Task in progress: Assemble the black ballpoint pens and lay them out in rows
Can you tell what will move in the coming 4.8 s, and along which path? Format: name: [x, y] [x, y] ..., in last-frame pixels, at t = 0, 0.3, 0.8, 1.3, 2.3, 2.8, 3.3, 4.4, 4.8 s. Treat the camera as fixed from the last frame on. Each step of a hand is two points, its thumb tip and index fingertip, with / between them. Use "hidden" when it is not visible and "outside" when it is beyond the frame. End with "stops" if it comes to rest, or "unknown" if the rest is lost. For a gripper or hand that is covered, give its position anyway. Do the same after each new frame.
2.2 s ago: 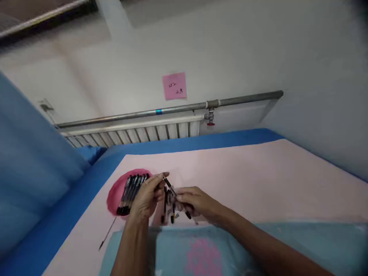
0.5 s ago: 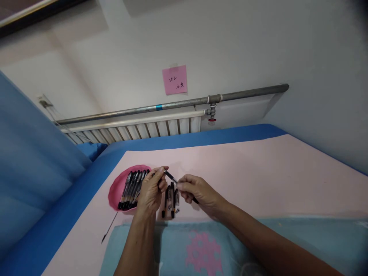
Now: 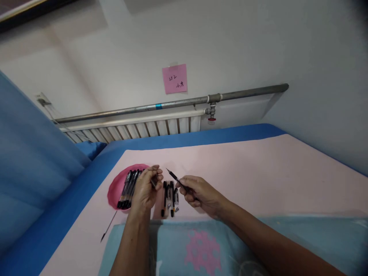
black ballpoint pen barrel: [183, 186] [186, 187] [190, 195] [178, 198] [175, 201] stops
thin ink refill: hidden hidden [149, 173] [154, 177] [155, 179] [178, 195] [182, 201] [178, 202] [178, 202]
clear and black pen cap: [154, 184] hidden hidden hidden hidden hidden hidden [173, 191] [166, 187]
left hand: [159, 169]/[157, 166] [171, 169]/[174, 169] [133, 166]/[133, 166] [143, 165]/[143, 166] [148, 166]/[149, 167] [174, 172]/[174, 174] [165, 173]/[164, 171] [177, 175]/[179, 173] [170, 172]/[171, 171]
right hand: [181, 181]/[180, 185] [181, 181]/[181, 185] [188, 188]/[186, 193] [181, 190]/[179, 184] [182, 201]/[179, 200] [180, 186]/[180, 188] [185, 196]/[183, 191] [178, 188]/[171, 186] [187, 192]/[188, 196]

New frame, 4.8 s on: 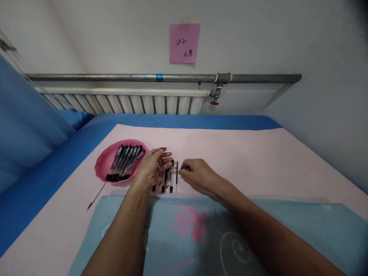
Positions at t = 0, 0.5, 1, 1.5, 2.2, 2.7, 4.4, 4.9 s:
clear and black pen cap: [160, 164] [172, 164] [180, 166] [181, 173] [176, 173] stops
left hand: [167, 150]/[168, 149] [174, 154]/[175, 151] [168, 145]/[171, 145] [150, 141]/[155, 143] [142, 141]/[146, 142] [121, 142]/[121, 142] unknown
right hand: [182, 171]/[182, 175] [181, 163]/[176, 165] [183, 168]/[179, 165] [182, 173]/[181, 170] [179, 174]/[178, 172] [186, 184]/[182, 187] [183, 166]/[181, 170] [175, 173]/[174, 177]

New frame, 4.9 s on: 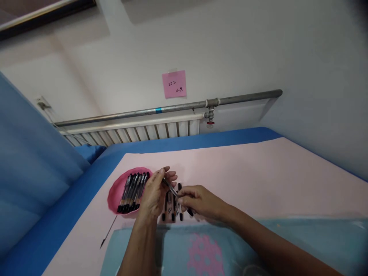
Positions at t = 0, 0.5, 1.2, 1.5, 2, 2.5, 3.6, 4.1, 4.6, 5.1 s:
black ballpoint pen barrel: [178, 197] [177, 193] [180, 196] [180, 193] [181, 190] [182, 186] [183, 189] [199, 196] [192, 200] [189, 202]
thin ink refill: hidden hidden hidden hidden hidden hidden hidden [162, 179] [174, 187] [175, 190]
left hand: [166, 170]/[169, 169] [161, 169]/[166, 171] [166, 173]/[170, 171] [166, 172]/[168, 171] [165, 171]/[167, 169] [165, 171]/[167, 169] [160, 170]/[160, 169] [150, 170]/[149, 172] [163, 173]/[162, 174] [163, 174]/[162, 175]
right hand: [180, 199]/[180, 203] [179, 199]/[180, 205] [181, 198]/[180, 203] [179, 196]/[182, 196] [181, 186]/[180, 194] [180, 186]/[184, 188] [182, 189]/[183, 194] [198, 191]/[196, 194] [191, 197]/[187, 186] [189, 199]/[186, 190]

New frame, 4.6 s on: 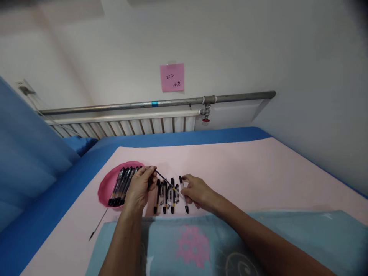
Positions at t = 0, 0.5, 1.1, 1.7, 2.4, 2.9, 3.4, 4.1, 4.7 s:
thin ink refill: [167, 181] [168, 184] [169, 183] [189, 195] [182, 196] stops
clear and black pen cap: hidden hidden hidden hidden hidden [167, 189] [166, 189] [165, 186] [186, 176]
left hand: [157, 167]/[155, 168] [157, 167]/[156, 169] [160, 169]/[159, 171] [168, 175]/[166, 171] [169, 175]/[168, 172] [171, 173]/[173, 171] [171, 173]/[172, 170] [170, 177]/[168, 170] [166, 166]/[169, 165]
right hand: [183, 191]/[180, 180] [181, 193]/[179, 184] [180, 187]/[178, 187] [187, 192]/[183, 183] [182, 193]/[180, 180] [179, 182]/[173, 182] [182, 183]/[179, 184] [187, 182]/[184, 184] [188, 178]/[187, 181]

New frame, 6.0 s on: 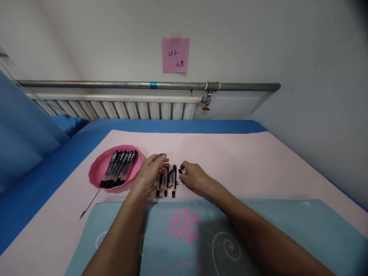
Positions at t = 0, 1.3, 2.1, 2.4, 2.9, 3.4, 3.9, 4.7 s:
black ballpoint pen barrel: hidden hidden [115, 162] [159, 160] [170, 173] [172, 171] [173, 169] [174, 165]
clear and black pen cap: hidden hidden [118, 152] [149, 144] [157, 159] hidden hidden hidden
left hand: [167, 154]/[166, 155] [121, 159]/[118, 158] [119, 155]/[115, 156] [153, 150]/[150, 149] [149, 147]/[151, 148] [159, 151]/[162, 150] stops
right hand: [182, 175]/[180, 171] [182, 169]/[182, 173] [183, 170]/[182, 174] [172, 165]/[167, 168] [172, 174]/[175, 180] [173, 170]/[175, 177] [173, 166]/[172, 173] [174, 165]/[176, 169]

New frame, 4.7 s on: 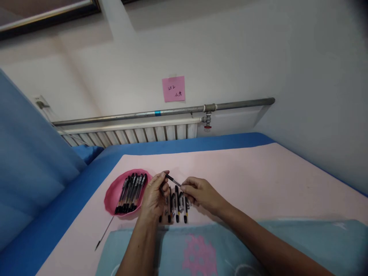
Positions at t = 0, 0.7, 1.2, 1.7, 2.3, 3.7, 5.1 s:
black ballpoint pen barrel: [182, 187] [183, 191] [188, 189] [183, 188] [187, 191] [199, 194] hidden
thin ink refill: hidden hidden hidden hidden hidden [161, 179] [196, 210]
left hand: [166, 173]/[168, 171] [164, 173]/[165, 172] [169, 177]/[168, 174] [168, 176]/[167, 174] [172, 177]/[170, 178] [147, 172]/[145, 174] [183, 182]/[182, 185]
right hand: [182, 187]/[183, 191] [186, 192]/[189, 197] [190, 190]/[191, 195] [190, 193]/[191, 197] [190, 190]/[192, 198] [200, 192]/[198, 196] [189, 198]/[191, 202]

